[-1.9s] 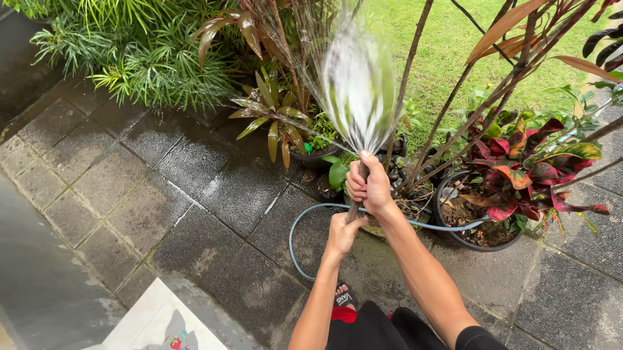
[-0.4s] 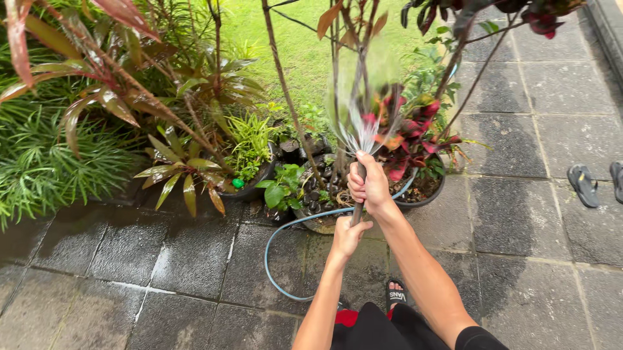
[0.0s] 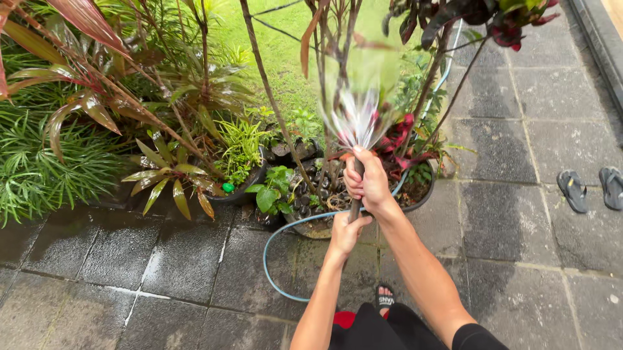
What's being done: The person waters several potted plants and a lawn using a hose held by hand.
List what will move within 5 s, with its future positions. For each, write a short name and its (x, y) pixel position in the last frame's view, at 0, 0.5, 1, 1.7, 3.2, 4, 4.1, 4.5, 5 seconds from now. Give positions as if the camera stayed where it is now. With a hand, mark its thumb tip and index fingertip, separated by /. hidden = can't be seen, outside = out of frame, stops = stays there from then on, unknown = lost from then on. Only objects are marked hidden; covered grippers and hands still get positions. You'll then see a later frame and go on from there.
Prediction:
blue and grey garden hose: (354, 209) (373, 202) (381, 194) (381, 199) (344, 232) (349, 234) (356, 232) (381, 228) (387, 240)
left hand: (369, 218)/(357, 228) (384, 213)/(373, 223) (390, 205)/(381, 215) (389, 206)/(380, 219) (358, 239)/(347, 251) (363, 238)/(353, 250) (370, 235)/(358, 248) (390, 233)/(383, 247) (395, 243)/(391, 259)
right hand: (360, 146)/(363, 179) (378, 139)/(381, 170) (388, 129)/(392, 162) (383, 135)/(391, 166) (346, 171)/(350, 202) (353, 173)/(357, 206) (361, 170)/(366, 203) (377, 167)/(389, 197) (371, 182)/(387, 208)

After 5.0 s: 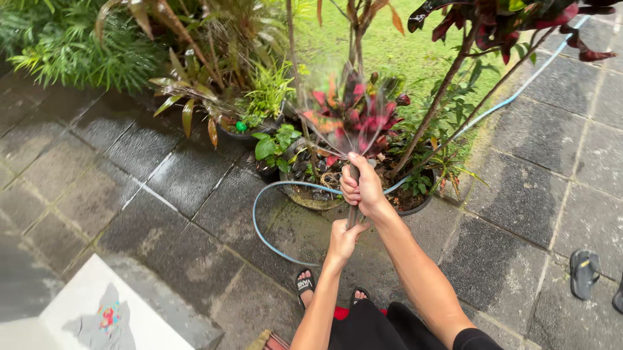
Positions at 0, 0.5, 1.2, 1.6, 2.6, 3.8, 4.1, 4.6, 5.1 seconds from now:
blue and grey garden hose: (352, 215) (337, 234) (335, 258) (334, 260) (340, 254) (336, 253) (335, 253) stops
left hand: (365, 224)/(354, 237) (349, 245)/(342, 255) (346, 274)/(338, 283) (344, 277)/(335, 286) (350, 270)/(342, 280) (345, 271)/(337, 280) (344, 269)/(336, 278) stops
right hand: (354, 152)/(359, 183) (330, 173)/(341, 200) (333, 201)/(343, 222) (330, 206)/(340, 225) (339, 200)/(349, 219) (339, 200)/(346, 219) (336, 199)/(343, 218) stops

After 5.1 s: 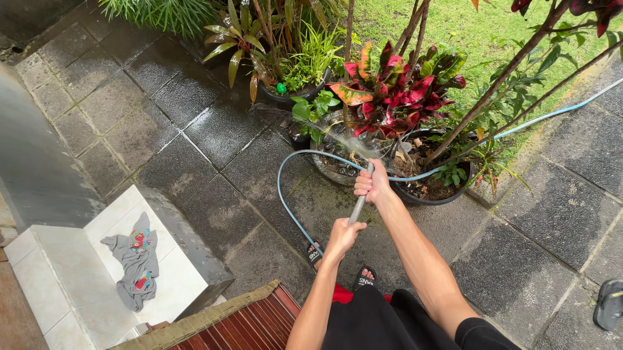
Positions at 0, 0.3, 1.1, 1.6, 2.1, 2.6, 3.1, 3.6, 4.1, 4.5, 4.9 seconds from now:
right hand: (370, 157)/(373, 176) (366, 160)/(372, 178) (363, 159)/(370, 177) (359, 163)/(366, 180) (359, 165)/(367, 182) (355, 165)/(364, 182) (368, 165)/(374, 183) (368, 165)/(375, 183) (365, 166)/(371, 184) (378, 166)/(382, 186) (375, 169)/(380, 187)

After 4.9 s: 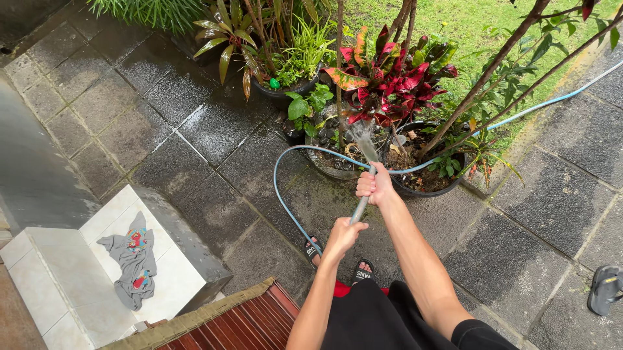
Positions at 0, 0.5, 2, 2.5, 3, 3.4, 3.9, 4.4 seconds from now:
blue and grey garden hose: (360, 208) (348, 211) (356, 208) (353, 209) (360, 210) (357, 210) (359, 211) (382, 216)
left hand: (365, 225)/(356, 233) (355, 228)/(347, 234) (361, 224)/(353, 231) (359, 226)/(350, 231) (365, 226)/(356, 233) (364, 227)/(355, 235) (365, 227)/(355, 234) (386, 233)/(375, 238)
right hand: (371, 160)/(376, 179) (351, 165)/(359, 182) (362, 160)/(369, 178) (358, 162)/(365, 179) (368, 162)/(374, 180) (358, 166)/(366, 181) (365, 167)/(371, 183) (399, 174)/(401, 191)

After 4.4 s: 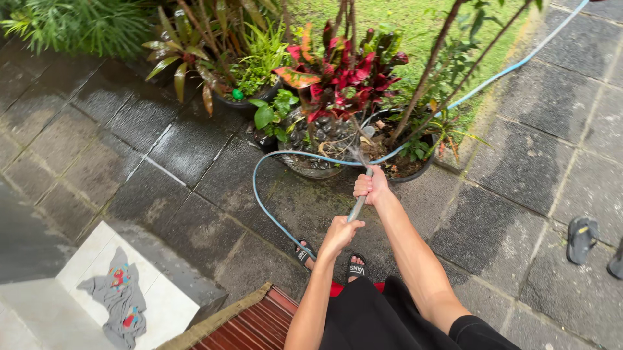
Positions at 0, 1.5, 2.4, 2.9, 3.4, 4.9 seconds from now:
blue and grey garden hose: (357, 207) (393, 201) (386, 187) (380, 185) (375, 183) (365, 179)
left hand: (362, 222)/(353, 229) (394, 218)/(382, 222) (385, 204)/(375, 207) (378, 202)/(367, 204) (372, 200)/(363, 201) (362, 192)/(351, 192)
right hand: (368, 163)/(372, 180) (411, 156)/(414, 174) (412, 144)/(412, 163) (406, 145)/(405, 162) (403, 144)/(401, 161) (399, 142)/(395, 159)

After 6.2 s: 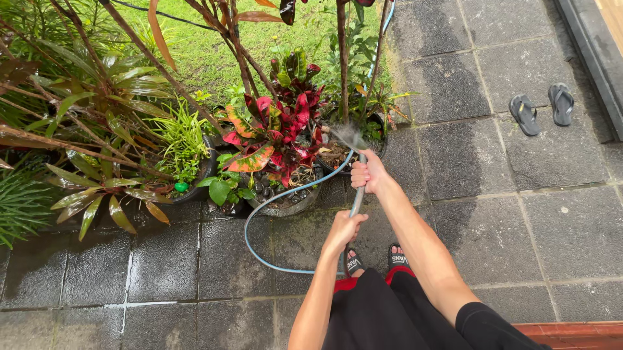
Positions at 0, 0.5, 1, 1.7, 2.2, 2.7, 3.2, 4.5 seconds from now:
blue and grey garden hose: (357, 200) (360, 200) (359, 202) (361, 198) (359, 197) (360, 199) (357, 197) (382, 152)
left hand: (365, 216)/(356, 223) (368, 216)/(358, 222) (367, 218)/(357, 225) (369, 213)/(360, 220) (367, 213)/(358, 221) (367, 215)/(358, 221) (363, 213)/(355, 220) (390, 167)/(383, 179)
right hand: (359, 150)/(368, 167) (363, 149)/(373, 166) (361, 152)/(371, 169) (365, 146)/(373, 164) (362, 147)/(371, 164) (362, 151)/(372, 166) (362, 149)/(370, 165) (382, 83)/(392, 111)

